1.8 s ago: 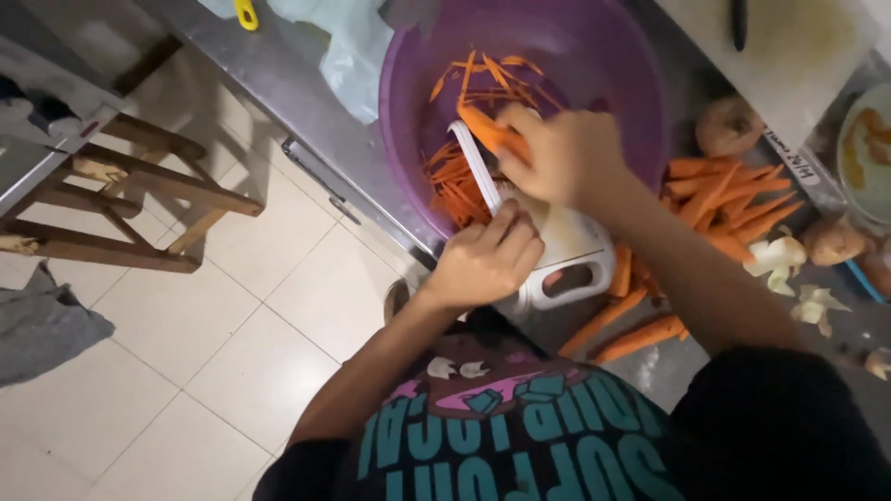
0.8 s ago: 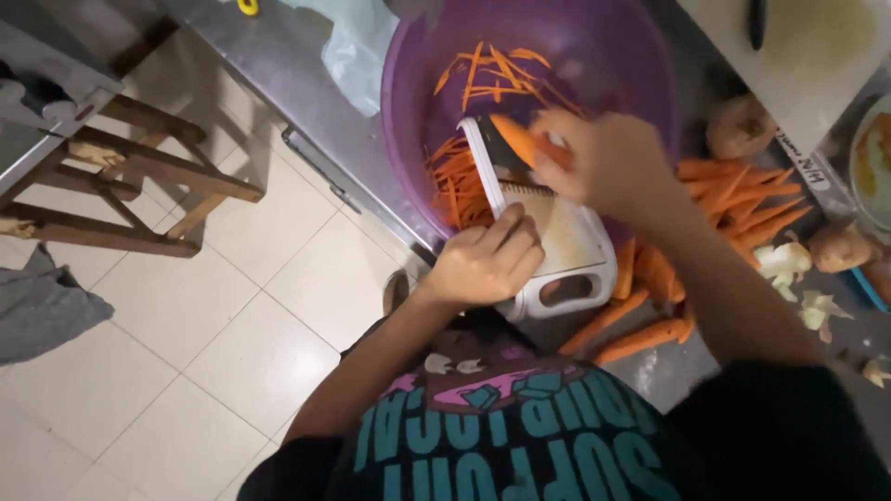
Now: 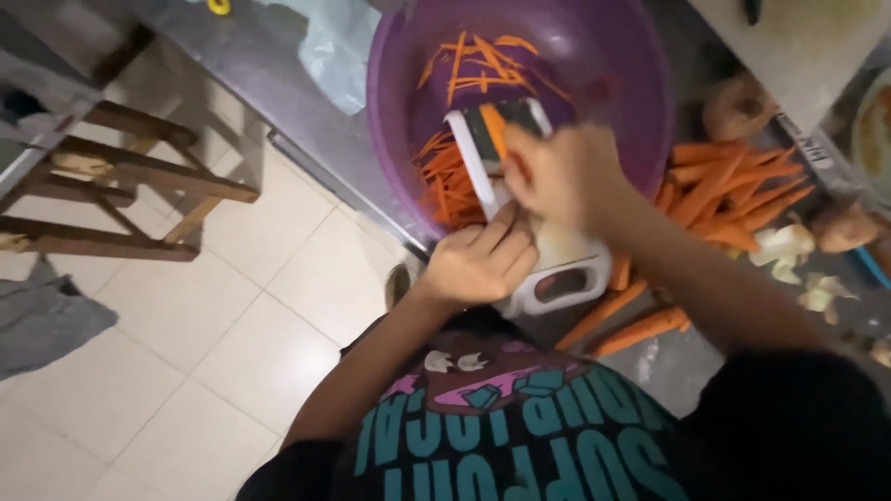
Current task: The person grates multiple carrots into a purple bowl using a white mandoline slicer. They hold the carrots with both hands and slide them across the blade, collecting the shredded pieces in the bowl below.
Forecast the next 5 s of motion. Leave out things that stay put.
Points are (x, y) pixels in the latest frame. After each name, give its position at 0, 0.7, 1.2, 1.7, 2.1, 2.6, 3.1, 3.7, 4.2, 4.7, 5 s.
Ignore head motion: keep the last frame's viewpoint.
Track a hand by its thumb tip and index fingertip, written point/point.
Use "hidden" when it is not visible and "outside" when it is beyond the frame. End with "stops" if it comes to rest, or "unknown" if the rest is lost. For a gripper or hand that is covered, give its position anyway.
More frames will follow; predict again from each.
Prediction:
white mandoline slicer: (529, 206) (545, 226) (542, 231) (534, 225) (541, 232) (537, 214) (538, 219) (548, 223) (536, 214) (555, 224) (551, 223)
peeled carrot: (501, 139) (570, 101) (568, 215) (555, 207) (507, 118) (532, 175) (575, 233) (498, 115) (543, 197) (511, 107) (583, 214)
left hand: (540, 249)/(526, 243) (571, 293)/(530, 257) (547, 270)/(540, 255) (541, 264)/(538, 256) (570, 295)/(527, 262) (545, 254)/(538, 249) (543, 259)/(535, 251) (576, 284)/(535, 252) (543, 252)/(538, 243) (556, 260)/(548, 246) (551, 261)/(548, 247)
right hand: (506, 166)/(505, 146) (661, 130)/(573, 136) (592, 245)/(602, 212) (568, 237)/(559, 194) (509, 114)/(507, 91) (538, 207)/(543, 182) (583, 251)/(597, 223) (502, 111)/(517, 103) (557, 219)/(555, 204) (498, 109)/(516, 91) (590, 228)/(607, 202)

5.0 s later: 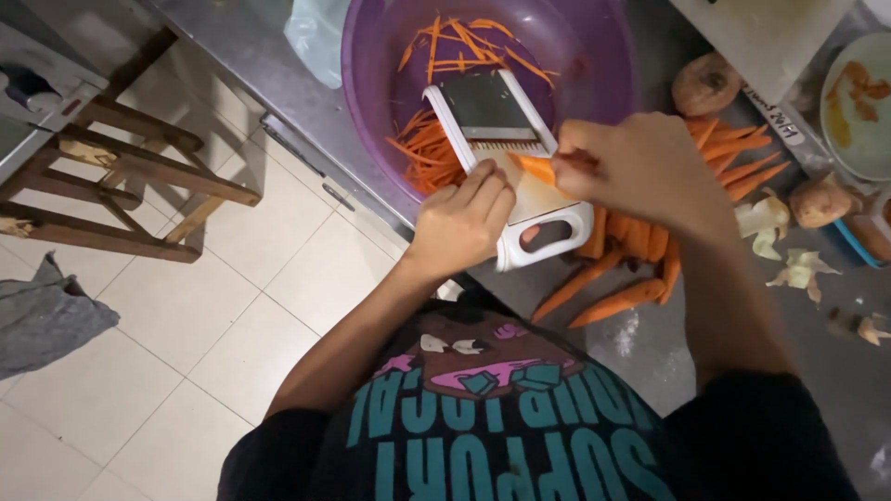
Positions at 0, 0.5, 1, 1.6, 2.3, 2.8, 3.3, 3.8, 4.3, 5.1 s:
peeled carrot: (546, 168) (487, 117) (553, 72) (551, 186) (492, 123) (506, 133) (497, 145) (506, 137) (491, 149) (516, 163)
left hand: (506, 199)/(507, 192) (507, 197)/(505, 191) (537, 226)/(502, 196) (511, 204)/(509, 191) (504, 197)/(505, 189) (533, 230)/(498, 205) (529, 227)/(499, 202) (507, 201)/(504, 196) (507, 196)/(505, 188) (528, 219)/(500, 202)
right hand: (551, 178)/(569, 158) (490, 136)/(505, 125) (581, 51)/(537, 90) (557, 191)/(587, 185) (504, 157)/(507, 145) (495, 128)/(542, 135) (518, 151)/(515, 160) (515, 137)/(528, 125) (492, 152)/(497, 139) (523, 155)/(522, 164)

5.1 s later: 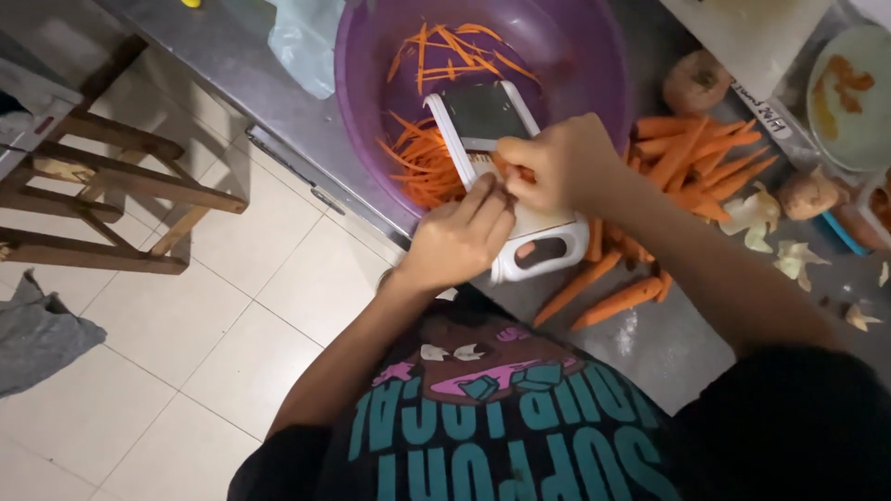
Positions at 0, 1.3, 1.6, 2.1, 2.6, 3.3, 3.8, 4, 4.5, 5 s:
white mandoline slicer: (503, 178) (510, 185) (508, 184) (507, 179) (509, 176) (513, 178) (524, 189) (516, 215) stops
peeled carrot: (514, 171) (521, 187) (533, 163) (516, 164) (527, 171) (524, 167) (507, 65) (677, 76) (635, 104) (635, 104)
left hand: (531, 232)/(501, 214) (515, 216)/(513, 209) (513, 215)/(512, 209) (509, 217)/(507, 208) (514, 211)/(507, 207) (518, 211)/(510, 208) (544, 251)/(513, 218) (507, 236)/(499, 247) (493, 252)/(490, 254) (501, 248)/(495, 252)
right hand: (521, 163)/(520, 173) (518, 179)/(516, 157) (539, 179)/(556, 157) (515, 176)/(516, 159) (539, 180)/(544, 171) (527, 182)/(540, 160) (509, 64)/(531, 66) (707, 57)/(697, 85) (646, 198)/(660, 208) (564, 240)/(607, 202)

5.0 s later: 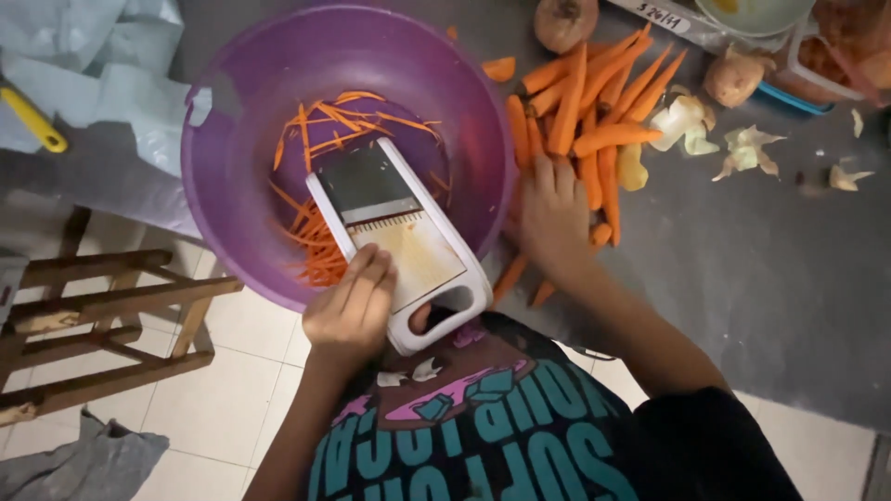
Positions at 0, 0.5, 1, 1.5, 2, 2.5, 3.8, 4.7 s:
white mandoline slicer: (397, 239) (391, 248) (381, 230) (382, 228) (396, 228) (378, 211) (227, 162) (382, 226)
long peeled carrot: (515, 212) (603, 163) (425, 244) (402, 221) (345, 152) (425, 223) (453, 65) (406, 216)
left hand: (393, 274)/(395, 277) (431, 304)/(396, 272) (394, 263)/(401, 258) (393, 253)/(402, 260) (409, 256)/(409, 258) (390, 239)/(400, 244) (192, 200)/(163, 180) (416, 267)/(406, 251)
right hand: (502, 220)/(526, 169) (654, 202)/(651, 164) (462, 284)/(443, 229) (436, 232)/(418, 192) (386, 188)/(394, 150) (460, 256)/(447, 206) (479, 105)/(472, 50) (452, 242)/(436, 194)

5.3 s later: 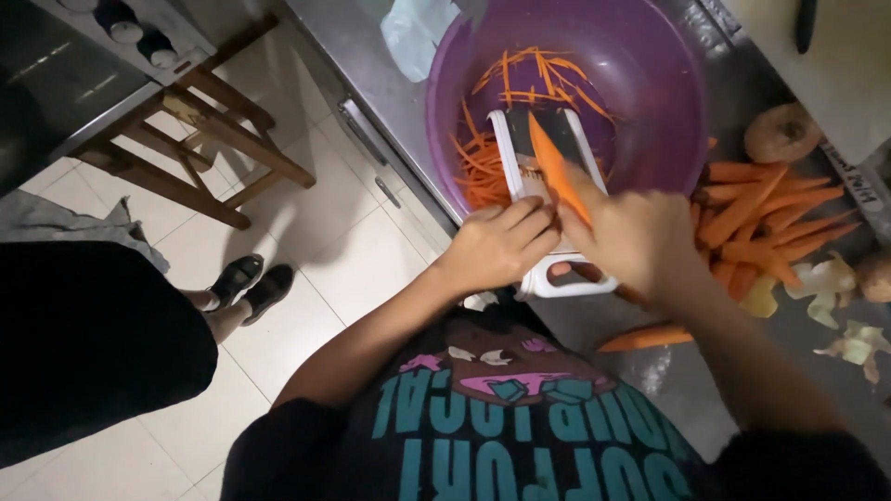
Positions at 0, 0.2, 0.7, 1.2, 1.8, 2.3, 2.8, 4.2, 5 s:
white mandoline slicer: (553, 198) (557, 205) (560, 207) (598, 300) outside outside outside outside outside
purple plastic bowl: (567, 107) (567, 107) (567, 107) (580, 198) (637, 416) outside outside outside (627, 420)
long peeled carrot: (558, 170) (539, 106) (671, 190) (764, 374) outside outside outside outside (733, 445)
left hand: (556, 238)/(559, 233) (555, 235)/(560, 230) (514, 221)/(534, 200) (558, 310)/(575, 302) outside outside outside outside outside
right hand: (559, 216)/(559, 167) (534, 134)/(549, 103) (737, 232)/(697, 238) (822, 434)/(760, 415) outside outside outside outside outside/(764, 451)

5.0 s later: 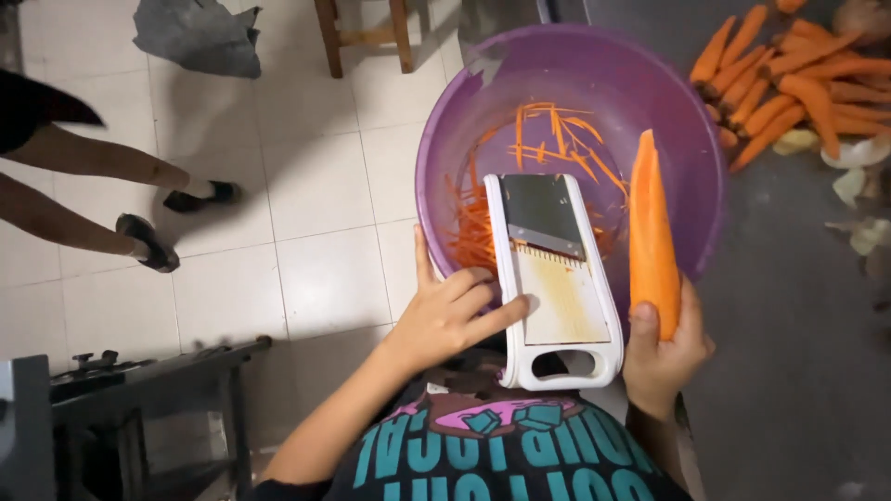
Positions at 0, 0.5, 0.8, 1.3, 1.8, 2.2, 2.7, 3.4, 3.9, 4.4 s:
white mandoline slicer: (553, 278) (536, 155) (542, 103) (547, 60) (591, 0) outside outside outside outside outside
purple plastic bowl: (571, 170) (559, 42) outside outside outside outside stops
long peeled carrot: (651, 239) (635, 134) (645, 96) (644, 68) (637, 49) outside outside outside outside outside
left hand: (494, 287)/(528, 296) (486, 180)/(507, 178) (494, 126)/(515, 127) (493, 64)/(521, 64) (524, 60)/outside outside outside outside outside outside
right hand: (647, 306)/(676, 270) (629, 188)/(653, 167) (638, 150)/(657, 131) (635, 109)/(655, 101) (675, 58)/(673, 63) (593, 19)/outside outside outside outside outside

